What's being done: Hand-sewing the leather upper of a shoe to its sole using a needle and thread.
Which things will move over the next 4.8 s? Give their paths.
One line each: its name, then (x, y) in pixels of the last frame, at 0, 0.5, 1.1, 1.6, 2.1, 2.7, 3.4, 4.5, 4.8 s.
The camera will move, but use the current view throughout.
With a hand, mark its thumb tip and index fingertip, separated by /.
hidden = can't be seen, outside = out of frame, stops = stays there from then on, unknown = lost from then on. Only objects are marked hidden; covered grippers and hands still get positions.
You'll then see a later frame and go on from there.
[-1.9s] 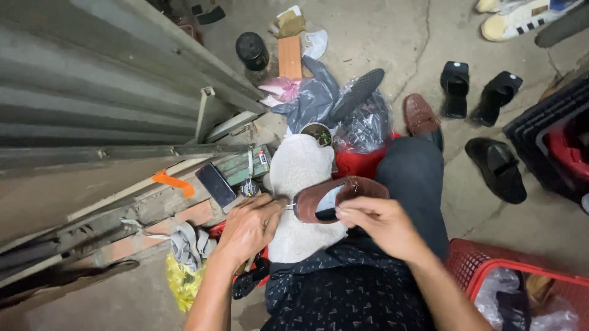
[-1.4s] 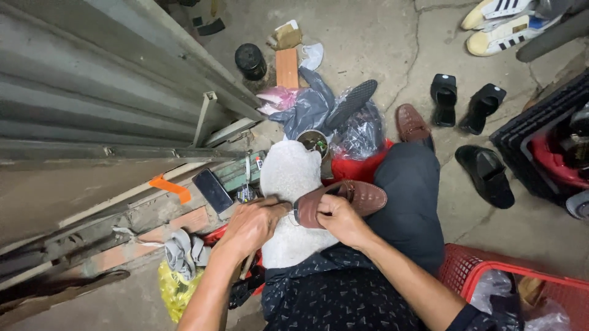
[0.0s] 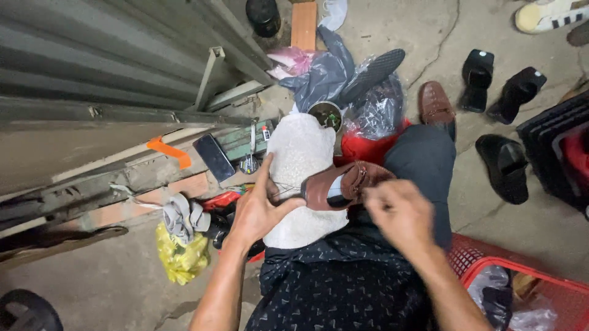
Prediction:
stitching awl with wooden handle: (272, 193) (258, 208) (269, 211) (248, 204) (265, 231) (275, 235) (269, 204) (171, 231) (273, 212)
dark sewing thread: (289, 188) (288, 187) (286, 187) (283, 187) (290, 191) (294, 203) (291, 192) (279, 196) (289, 200)
left hand: (305, 205)/(270, 156) (281, 205)/(280, 193) (283, 205)/(278, 222) (266, 191)/(262, 199) (291, 233)/(283, 244) (293, 230)/(290, 259) (289, 194)/(291, 186) (187, 220)/(183, 211) (293, 209)/(294, 187)
right hand: (371, 195)/(374, 199) (310, 218)/(326, 208) (304, 199)/(325, 209) (308, 207)/(317, 207) (335, 198)/(337, 195) (338, 199)/(347, 202) (366, 199)/(373, 202) (377, 200)/(374, 191) (334, 204)/(333, 199)

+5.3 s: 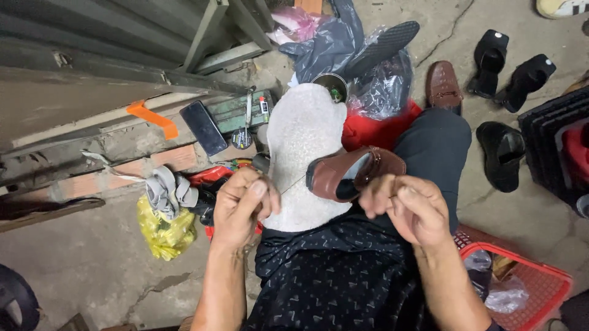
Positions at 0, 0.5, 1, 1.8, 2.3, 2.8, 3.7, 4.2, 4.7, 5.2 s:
brown leather loafer: (355, 173) (357, 172) (359, 171) (354, 173) (382, 177) (386, 182) (374, 159) (371, 168) (394, 224) (345, 203)
stitching awl with wooden handle: (250, 200) (284, 197) (288, 189) (259, 201) (340, 214) (346, 220) (330, 194) (331, 200) (309, 236) (271, 202)
dark sewing thread: (293, 185) (302, 180) (305, 175) (298, 172) (313, 169) (313, 169) (313, 169) (313, 169) (300, 174) (285, 179)
left hand: (261, 182)/(263, 193) (307, 186)/(300, 202) (315, 181)/(297, 199) (274, 200)/(265, 170) (324, 233)/(340, 213) (332, 237)/(350, 215) (330, 210)/(343, 184) (333, 206)/(345, 186) (300, 248)/(320, 230) (267, 205)/(285, 195)
right hand: (401, 188)/(399, 217) (335, 179)/(331, 185) (345, 173)/(347, 187) (338, 198)/(338, 185) (371, 213)/(372, 193) (370, 214)/(371, 196) (354, 181)/(354, 179) (351, 191)/(357, 194) (331, 246)/(348, 242) (397, 222)/(390, 208)

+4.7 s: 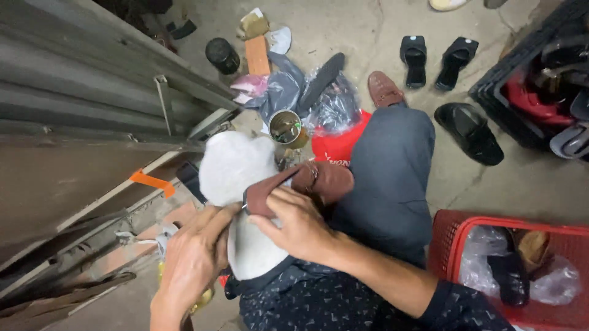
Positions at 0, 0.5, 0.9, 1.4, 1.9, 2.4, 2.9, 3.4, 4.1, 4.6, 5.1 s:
brown leather loafer: (299, 188) (280, 193) (284, 185) (293, 178) (299, 179) (302, 182) (300, 182) (300, 181) (271, 182) (270, 189) (275, 192)
stitching awl with wooden handle: (230, 214) (220, 207) (224, 195) (230, 187) (234, 185) (236, 184) (234, 188) (202, 195) (214, 206) (217, 214) (215, 227)
dark sewing thread: (242, 181) (226, 185) (238, 177) (239, 177) hidden hidden hidden (247, 178) (234, 188) (236, 203) (237, 212)
left hand: (226, 226)/(239, 207) (217, 211)/(231, 200) (219, 203)/(236, 190) (227, 193)/(244, 183) (240, 186)/(249, 184) (239, 188)/(244, 189) (246, 185)/(239, 192) (224, 196)/(205, 212) (236, 204)/(220, 171) (236, 210)/(235, 195) (229, 216)/(228, 230)
right hand: (250, 218)/(267, 214) (315, 192)/(310, 184) (385, 177)/(395, 166) (279, 186)/(281, 192) (269, 181)/(264, 178) (272, 188)/(269, 186) (269, 183)/(265, 181) (267, 180)/(262, 174) (284, 193)/(286, 175) (234, 212)/(226, 193) (231, 208)/(228, 193)

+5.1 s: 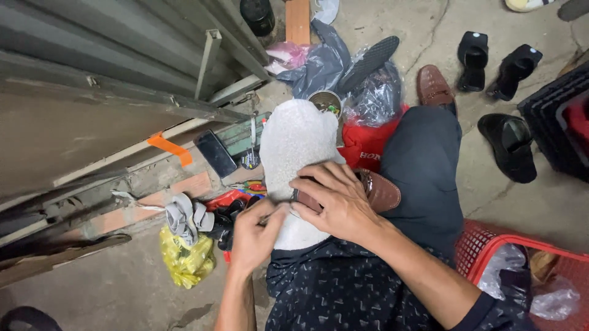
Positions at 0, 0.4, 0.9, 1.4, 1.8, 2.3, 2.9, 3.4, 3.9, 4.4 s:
stitching awl with wooden handle: (266, 218) (269, 226) (273, 211) (269, 210) (289, 217) (184, 230) (272, 200) (240, 211) (277, 202) (275, 202)
dark sewing thread: (284, 201) (289, 204) (293, 199) (294, 198) (290, 193) (283, 185) (297, 173) (278, 186) (290, 181) (290, 181)
left hand: (282, 208)/(279, 223) (285, 216)/(273, 237) (291, 203)/(288, 191) (298, 207)/(287, 212) (309, 210)/(310, 211) (194, 210)/(194, 214) (290, 196)/(283, 165) (257, 200)/(257, 179) (287, 189)/(297, 185) (286, 185)/(295, 182)
right hand: (294, 203)/(292, 186) (297, 200)/(294, 179) (310, 206)/(301, 170) (333, 194)/(334, 188) (332, 193)/(343, 203) (378, 182)/(387, 191) (338, 196)/(328, 186) (328, 196)/(318, 196) (335, 189)/(330, 196) (342, 193)/(327, 183)

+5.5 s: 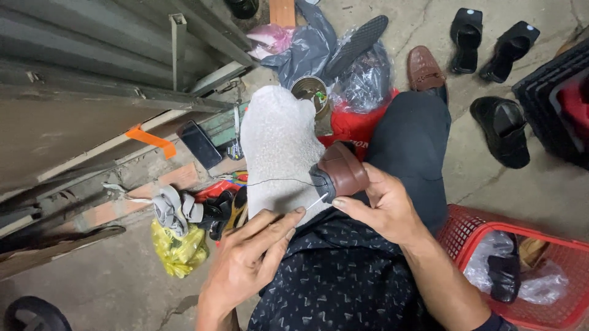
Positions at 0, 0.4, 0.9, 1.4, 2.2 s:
brown leather loafer: (341, 171) (337, 169) (324, 176) (328, 172) (322, 189)
stitching awl with wooden handle: (300, 211) (286, 209) (260, 209) (266, 205) (241, 190)
left hand: (285, 235)/(300, 211) (270, 229)/(286, 206) (249, 225)/(267, 201) (260, 219)/(279, 200) (231, 196)/(251, 182)
right hand: (337, 203)/(336, 179) (318, 198)/(323, 192) (282, 203)/(287, 198) (290, 195)/(288, 192) (420, 179)/(430, 173)

